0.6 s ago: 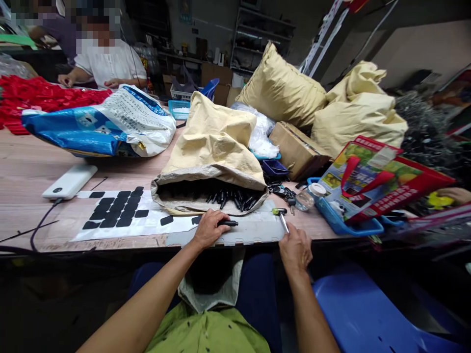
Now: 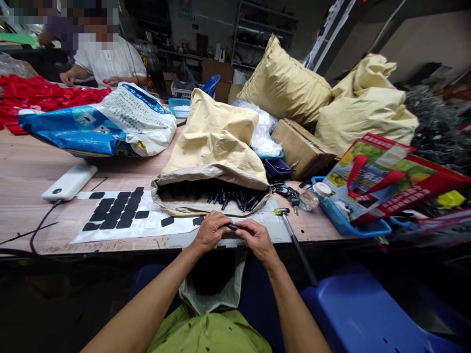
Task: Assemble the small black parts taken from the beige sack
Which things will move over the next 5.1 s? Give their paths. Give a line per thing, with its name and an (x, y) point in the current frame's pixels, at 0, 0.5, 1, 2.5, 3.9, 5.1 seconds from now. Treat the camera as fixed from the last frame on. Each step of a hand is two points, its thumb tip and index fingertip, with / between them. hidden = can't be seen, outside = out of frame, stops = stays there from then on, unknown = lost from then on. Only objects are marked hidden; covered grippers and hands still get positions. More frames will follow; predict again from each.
small black plastic part: (234, 227) (236, 230) (233, 231) (232, 226) (232, 238) hidden
left hand: (229, 226)/(234, 226) (228, 228)/(233, 228) (230, 229)/(233, 230) (228, 227)/(233, 225) (229, 242)/(232, 239) (185, 193)/(180, 194)
right hand: (237, 230)/(233, 225) (237, 232)/(233, 227) (234, 231)/(234, 235) (232, 226)/(231, 228) (241, 227)/(237, 235) (237, 229)/(238, 237)

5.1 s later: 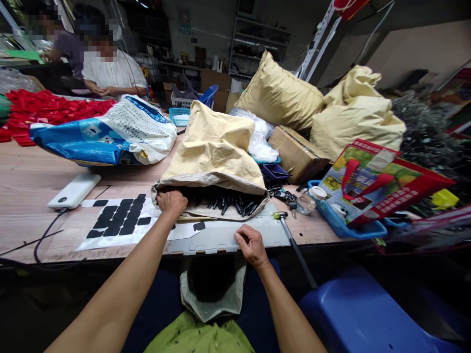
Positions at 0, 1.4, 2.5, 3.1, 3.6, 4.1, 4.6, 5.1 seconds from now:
small mallet with yellow tip and black handle: (290, 237) (290, 237) (285, 250) (242, 246) (247, 249) (285, 239) stops
left hand: (185, 199)/(180, 200) (204, 207)/(207, 204) (231, 233)/(231, 226) (231, 232)/(230, 227) (231, 232)/(230, 227) (230, 230)/(230, 226) (228, 230)/(232, 227) (225, 229)/(229, 230)
right hand: (236, 234)/(238, 241) (236, 236)/(238, 242) (278, 249)/(276, 240) (244, 254)/(239, 235) (252, 254)/(246, 237) (287, 244)/(284, 231) (233, 234)/(235, 229) (230, 230)/(231, 236)

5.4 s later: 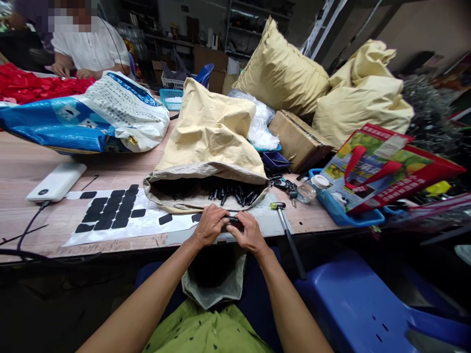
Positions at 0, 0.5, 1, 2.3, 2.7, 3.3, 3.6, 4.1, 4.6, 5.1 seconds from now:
left hand: (227, 218)/(230, 219) (227, 217)/(229, 221) (227, 217)/(227, 224) (228, 222)/(228, 227) (230, 222)/(230, 226) (230, 221)/(229, 227) (226, 226)/(229, 226) (222, 269)/(226, 260) (192, 193)/(188, 194) (229, 220)/(225, 217)
right hand: (228, 225)/(232, 225) (237, 219)/(234, 225) (233, 223)/(231, 225) (231, 225)/(232, 230) (229, 229)/(232, 228) (230, 226)/(231, 229) (245, 217)/(240, 215) (240, 215)/(238, 219) (240, 216)/(238, 220) (245, 214)/(241, 219)

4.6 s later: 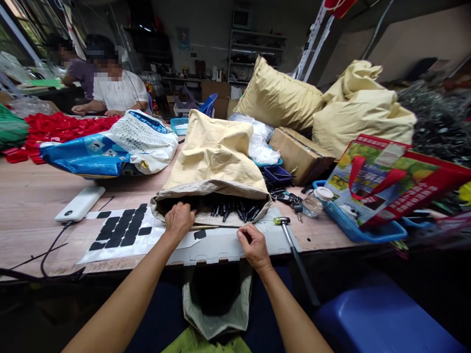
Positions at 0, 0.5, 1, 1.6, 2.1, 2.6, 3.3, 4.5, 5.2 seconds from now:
small mallet with yellow tip and black handle: (291, 245) (291, 245) (290, 243) (297, 247) (250, 257) (250, 253) (294, 245) stops
left hand: (195, 209)/(191, 211) (230, 236)/(226, 233) (232, 239)/(230, 235) (233, 240)/(231, 235) (231, 240)/(231, 235) (232, 240)/(231, 235) (228, 239)/(228, 234) (230, 238)/(232, 236) (228, 235)/(231, 237)
right hand: (240, 231)/(238, 236) (246, 229)/(242, 235) (286, 233)/(286, 233) (292, 250)/(295, 252) (254, 261)/(247, 243) (252, 260)/(245, 242) (295, 248)/(291, 233) (233, 235)/(235, 242) (230, 238)/(233, 239)

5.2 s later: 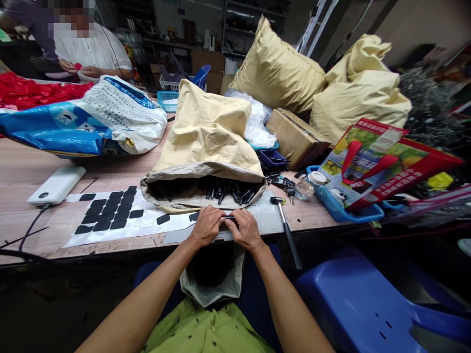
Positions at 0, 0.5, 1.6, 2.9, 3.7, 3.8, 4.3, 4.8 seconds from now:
small mallet with yellow tip and black handle: (285, 224) (285, 224) (285, 224) (285, 224) (287, 223) (291, 222) (237, 234) (241, 233)
left hand: (225, 218)/(227, 219) (225, 217)/(224, 226) (221, 274)/(224, 268) (223, 220)/(222, 216) stops
right hand: (227, 220)/(229, 221) (226, 222)/(230, 225) (239, 222)/(238, 221) (240, 220)/(239, 221) (284, 224)/(286, 222) (285, 223)/(288, 221) (239, 234)/(235, 218) (243, 232)/(237, 216)

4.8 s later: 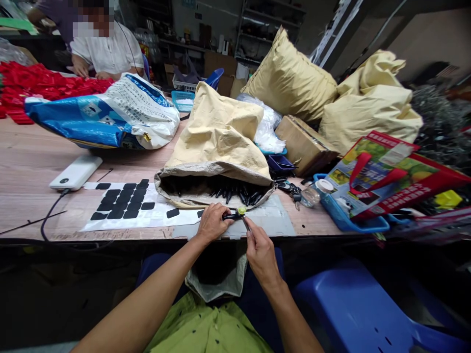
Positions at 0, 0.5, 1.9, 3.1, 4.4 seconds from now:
small mallet with yellow tip and black handle: (249, 232) (283, 226) stops
left hand: (232, 220)/(230, 215) (230, 211)/(227, 218) (234, 218)/(231, 216) (229, 217)/(229, 215) (229, 218)/(229, 223)
right hand: (250, 231)/(245, 215) (283, 224)/(279, 213) (236, 208)/(232, 213) (231, 214)/(231, 214) (231, 213)/(234, 222)

